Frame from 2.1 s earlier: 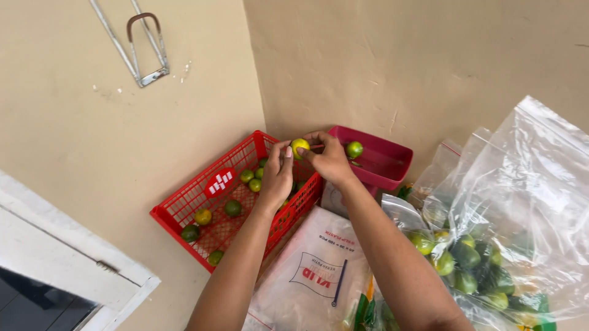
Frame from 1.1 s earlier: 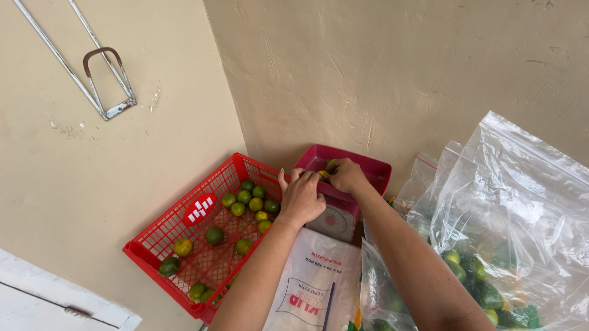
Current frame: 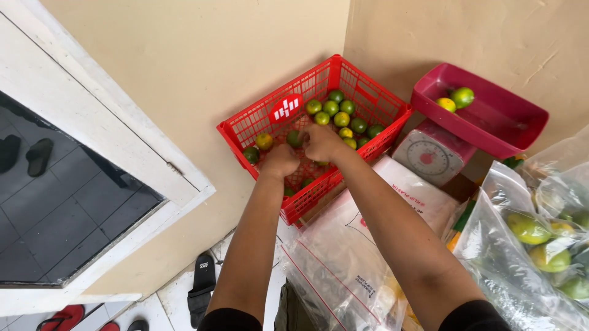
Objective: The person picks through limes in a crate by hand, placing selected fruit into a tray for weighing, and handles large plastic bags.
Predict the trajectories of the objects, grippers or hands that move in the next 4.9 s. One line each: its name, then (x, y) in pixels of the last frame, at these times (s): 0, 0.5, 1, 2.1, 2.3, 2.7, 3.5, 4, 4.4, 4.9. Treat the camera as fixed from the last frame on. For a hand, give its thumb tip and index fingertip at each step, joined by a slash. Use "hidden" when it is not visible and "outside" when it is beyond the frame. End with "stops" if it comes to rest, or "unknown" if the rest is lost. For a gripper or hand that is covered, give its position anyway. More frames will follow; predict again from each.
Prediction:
green lime: hidden hidden (296, 149) (309, 116) (310, 117) (309, 117) (314, 115) (310, 120) (305, 124) (305, 122)
green lime: hidden hidden hidden (290, 121) (290, 120) (289, 120) (291, 121) (291, 143) (298, 167) (288, 166)
left hand: (295, 163)/(299, 157) (279, 179)/(283, 177) (283, 132)/(284, 143) (283, 114)/(288, 112) (283, 114)/(288, 111) (290, 116)/(289, 107) (290, 118)/(290, 107) (292, 140)/(294, 137) (300, 159)/(299, 156) (303, 136)/(300, 121)
right hand: (305, 149)/(299, 144) (311, 186)/(309, 173) (296, 159)/(297, 144) (305, 117)/(310, 104) (304, 122)/(307, 107) (305, 131)/(307, 104) (309, 114)/(312, 103) (303, 122)/(306, 109) (300, 130)/(306, 115) (300, 123)/(307, 110)

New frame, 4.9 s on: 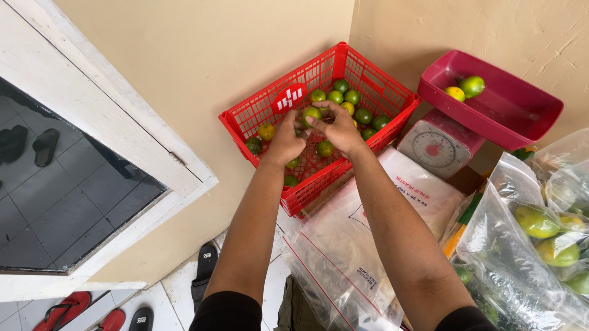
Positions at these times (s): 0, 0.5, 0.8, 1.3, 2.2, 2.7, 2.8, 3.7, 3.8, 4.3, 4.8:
green lime: (311, 116) (315, 110) (352, 94) (511, 56) (487, 86) (487, 87) (494, 85) (481, 98) stops
yellow-green lime: (325, 148) (325, 148) (325, 148) (325, 148) (325, 148) (325, 148) (325, 148) (325, 158) (324, 157) (316, 159) (305, 119)
left hand: (309, 131)/(306, 115) (312, 128)/(308, 100) (337, 122)/(337, 87) (451, 96)/(465, 53) (458, 100)/(461, 92) (454, 103)/(463, 96) (452, 97)/(466, 87) (325, 170)/(333, 161) (324, 167)/(329, 156) (320, 169)/(316, 152) (295, 106)/(308, 112)
right hand: (306, 117)/(313, 104) (309, 109)/(318, 99) (340, 95)/(346, 85) (465, 64)/(476, 56) (474, 94)/(476, 90) (478, 108)/(476, 89) (480, 102)/(480, 83) (345, 165)/(343, 146) (346, 166)/(345, 143) (348, 160)/(344, 139) (311, 157)/(313, 143)

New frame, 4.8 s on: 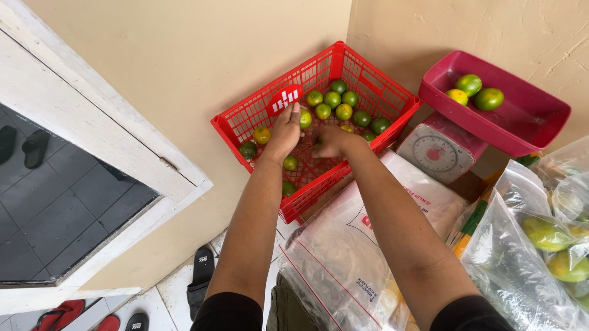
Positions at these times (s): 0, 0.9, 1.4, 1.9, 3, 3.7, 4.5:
yellow-green lime: (304, 119) (300, 108) (297, 109) (300, 110) (303, 112) (309, 111) (415, 53)
green lime: hidden (317, 110) (317, 110) (320, 109) (332, 146) stops
left hand: (293, 105)/(306, 111) (295, 103)/(302, 93) (302, 106)/(301, 93) (297, 102)/(300, 94) (302, 107)/(303, 98) (309, 107)/(305, 105) (414, 77)/(400, 52)
right hand: (309, 157)/(311, 143) (315, 100)/(315, 105) (319, 93)/(313, 103) (312, 110)/(320, 101) (328, 130)/(316, 121) (307, 107)/(305, 102) (412, 47)/(418, 41)

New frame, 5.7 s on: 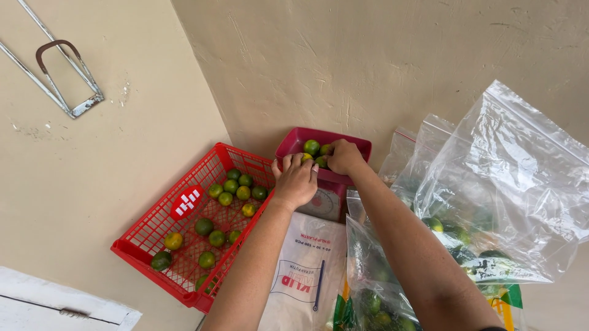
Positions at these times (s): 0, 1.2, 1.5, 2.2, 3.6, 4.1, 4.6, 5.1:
yellow lime with green patches: (173, 241) (173, 241) (173, 241) hidden (182, 220) (181, 212) stops
large dark green lime: (204, 226) (204, 226) (204, 226) (195, 232) (197, 207) (187, 206) (188, 210) (191, 204)
left hand: (316, 166)/(313, 165) (212, 216)/(205, 203) (225, 238)/(219, 222) (198, 248)/(182, 236) (180, 206)/(187, 210) (173, 203)/(190, 205) (168, 205)/(194, 200) (182, 204)/(188, 197)
right hand: (325, 157)/(328, 154) (258, 164)/(252, 163) (235, 201)/(228, 197) (230, 241)/(215, 220) (208, 192)/(218, 194) (209, 183)/(207, 196) (208, 183)/(206, 200) (198, 199)/(208, 192)

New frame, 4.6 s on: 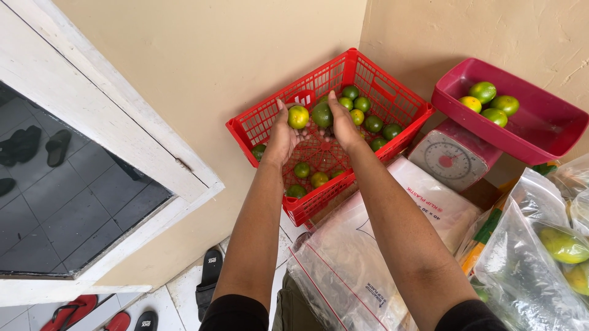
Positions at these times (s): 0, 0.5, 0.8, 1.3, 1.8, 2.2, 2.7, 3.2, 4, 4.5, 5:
yellow lime with green patches: (297, 117) (299, 114) (298, 114) (297, 112) (295, 119) (300, 142) (299, 147) (298, 144) (296, 137) stops
large dark green lime: (322, 115) (324, 110) (327, 110) (319, 113) (318, 114) (324, 113) (320, 114) (340, 102) (566, 53) (511, 92) (502, 96)
left hand: (280, 101)/(304, 106) (294, 105)/(299, 100) (296, 104)/(297, 101) (296, 107)/(291, 100) (292, 110)/(300, 103) (304, 147)/(305, 137) (303, 155)/(295, 139) (316, 133)/(322, 114) (490, 90)/(513, 72) (491, 105)/(495, 95) (492, 106)/(493, 97)
right hand: (330, 92)/(316, 110) (312, 106)/(320, 103) (313, 119)/(317, 101) (307, 123)/(317, 104) (309, 119)/(322, 103) (312, 114)/(324, 105) (314, 111)/(324, 104) (336, 90)/(340, 91) (549, 51)/(575, 47) (504, 99)/(514, 94) (509, 94)/(510, 95)

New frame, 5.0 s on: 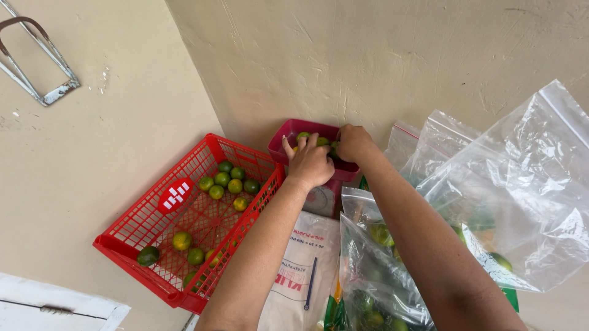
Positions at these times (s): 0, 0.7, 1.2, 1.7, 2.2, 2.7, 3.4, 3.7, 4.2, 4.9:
yellow lime with green patches: (182, 241) (182, 241) (182, 241) (188, 240) (183, 219) (180, 207) (181, 207) (178, 206) (180, 205) (185, 206)
dark green lime: (148, 256) (148, 256) (152, 245) (156, 235) (160, 226) (158, 219) stops
left hand: (328, 159)/(329, 151) (190, 191)/(192, 183) (184, 243)/(178, 237) (176, 251)/(179, 251) (177, 215)/(166, 216) (147, 208)/(173, 209) (153, 206)/(165, 203) (162, 203)/(165, 203) (138, 207)/(163, 208) (155, 200)/(171, 209)
right hand: (341, 144)/(343, 143) (239, 153)/(238, 148) (206, 222)/(199, 212) (214, 244)/(190, 223) (184, 221)/(185, 209) (185, 198)/(179, 196) (180, 208)/(182, 197) (175, 214)/(178, 196) (180, 218)/(180, 194) (194, 191)/(185, 194)

